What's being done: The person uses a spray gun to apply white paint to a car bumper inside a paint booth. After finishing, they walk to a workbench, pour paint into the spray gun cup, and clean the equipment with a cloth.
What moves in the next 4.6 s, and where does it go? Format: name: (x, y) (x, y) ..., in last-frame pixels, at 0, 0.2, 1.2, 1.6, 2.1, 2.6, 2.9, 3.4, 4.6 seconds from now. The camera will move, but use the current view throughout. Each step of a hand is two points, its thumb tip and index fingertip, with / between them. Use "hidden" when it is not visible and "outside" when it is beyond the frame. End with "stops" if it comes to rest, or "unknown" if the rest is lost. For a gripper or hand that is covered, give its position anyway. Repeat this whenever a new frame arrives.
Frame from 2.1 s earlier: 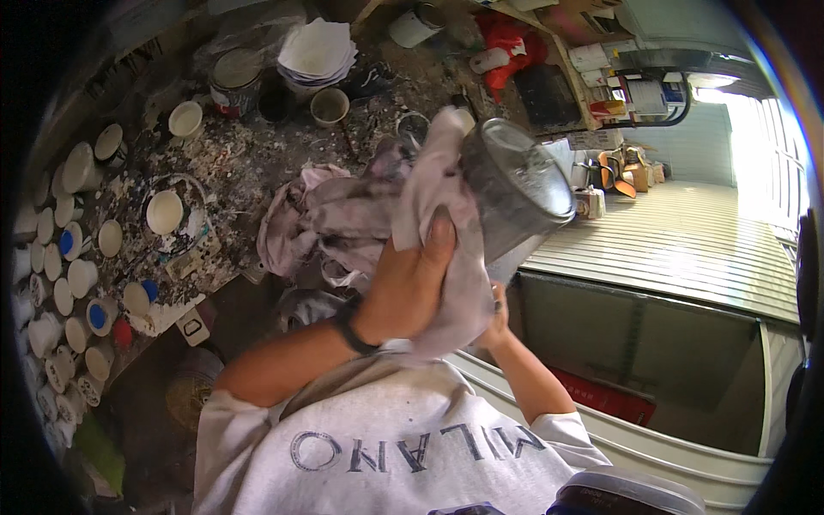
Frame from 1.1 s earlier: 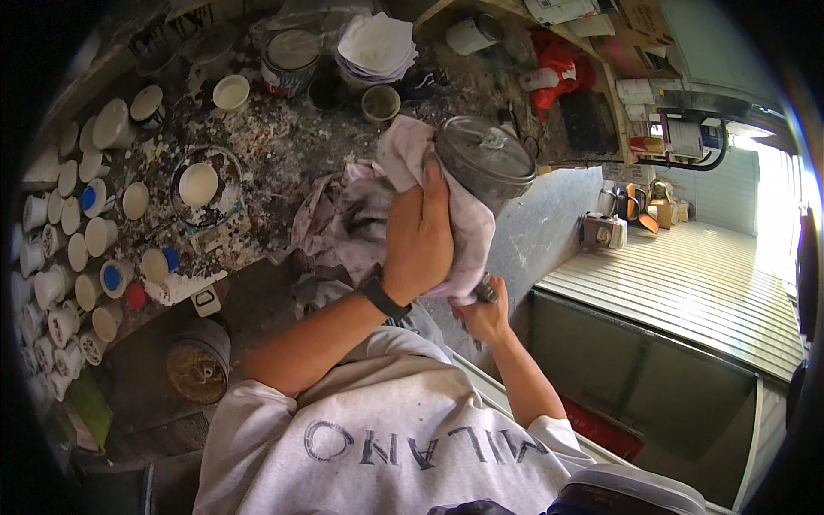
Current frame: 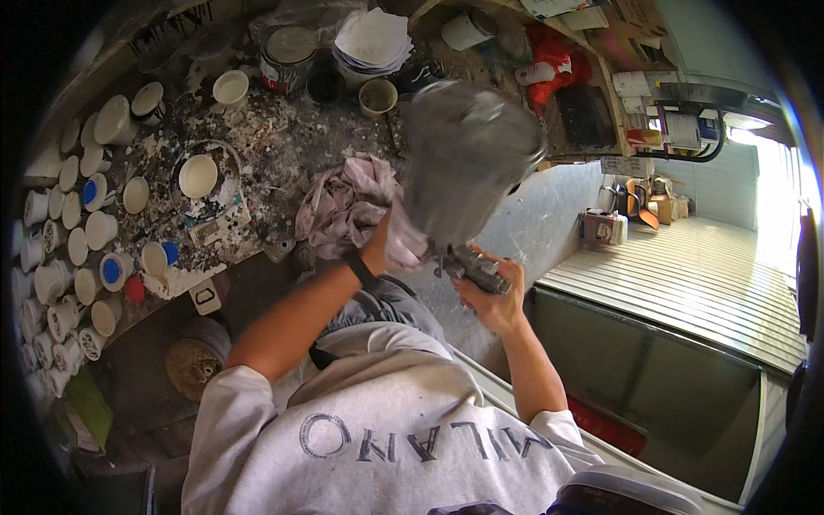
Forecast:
metal spray gun with cup: (457, 212) (455, 274) (470, 259) (498, 280) (495, 319) (466, 290) (470, 233) (506, 233) (609, 233)
round gray cup lid: (474, 122) (426, 224) (458, 220) (500, 227) (500, 283) (439, 260) (526, 210) (523, 201) (559, 223)
pale pink cloth: (403, 236) (393, 143) (423, 201) (356, 176) (350, 155) (334, 135) stops
left hand: (427, 250)/(434, 215) (379, 168)/(387, 151) (410, 232)/(418, 208) (344, 212)/(354, 182) (309, 174)/(328, 163) (494, 307)/(548, 231) (532, 230)/(535, 182) (531, 223)/(510, 162) (552, 247)/(564, 203)
right hand: (451, 282)/(458, 265) (448, 300)/(451, 284) (477, 299)/(480, 260) (488, 298)/(500, 274) (481, 315)/(482, 307) (465, 307)/(465, 283) (476, 278)/(486, 241) (514, 264)/(522, 239) (629, 265)/(634, 242)

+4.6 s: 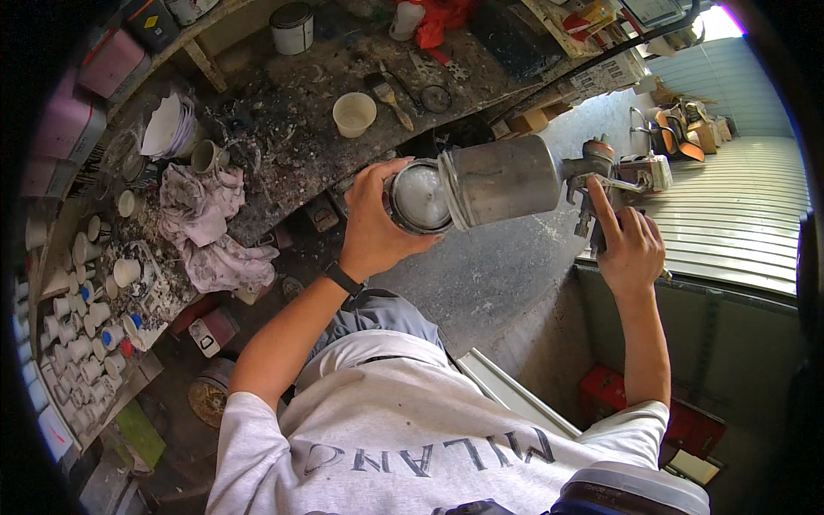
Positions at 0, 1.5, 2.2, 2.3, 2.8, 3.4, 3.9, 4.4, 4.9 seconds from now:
metal spray gun with cup: (541, 176) (473, 227) (463, 249) (470, 255) (485, 305) (474, 311) (484, 276) (429, 258) (494, 175)
round gray cup lid: (420, 197) (442, 171) (405, 179) (399, 181) (402, 178) (418, 172) (338, 218) (187, 221) (198, 211)
left hand: (431, 234)/(407, 164) (441, 228)/(391, 147) (402, 218)/(366, 158) (396, 218)/(364, 165) (397, 203)/(380, 166) (401, 187)/(427, 189) (346, 246)/(312, 208) (205, 239)/(194, 197) (221, 224)/(203, 194)
right hand: (609, 221)/(590, 176) (483, 276)/(489, 244) (471, 294)/(480, 266) (473, 302)/(484, 275) (482, 342)/(495, 320) (467, 344)/(482, 325) (459, 319)/(475, 298) (390, 313)/(401, 296) (447, 235)/(469, 209)

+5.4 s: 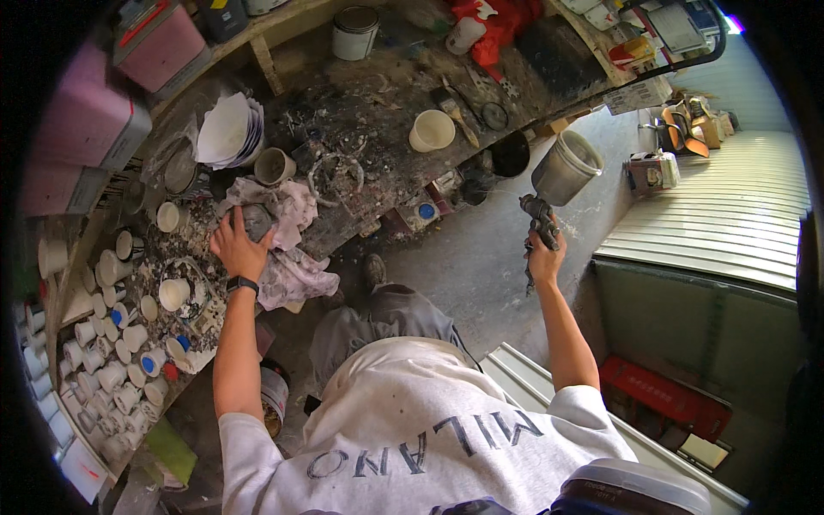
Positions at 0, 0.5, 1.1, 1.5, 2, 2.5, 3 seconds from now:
metal spray gun with cup: (554, 184) (549, 195) (593, 208) (602, 185) (389, 156) (382, 179) (328, 183)
left hand: (268, 234)/(238, 210) (267, 236)/(231, 216) (280, 231)/(244, 209) (295, 314)/(271, 286) (280, 368)/(268, 356) (292, 415)/(289, 405) (255, 367)/(245, 355)
right hand: (533, 231)/(545, 208) (524, 232)/(537, 213) (538, 245)/(561, 228) (541, 232)/(555, 219) (379, 220)/(387, 195) (365, 215)/(368, 202) (225, 222)/(244, 171)

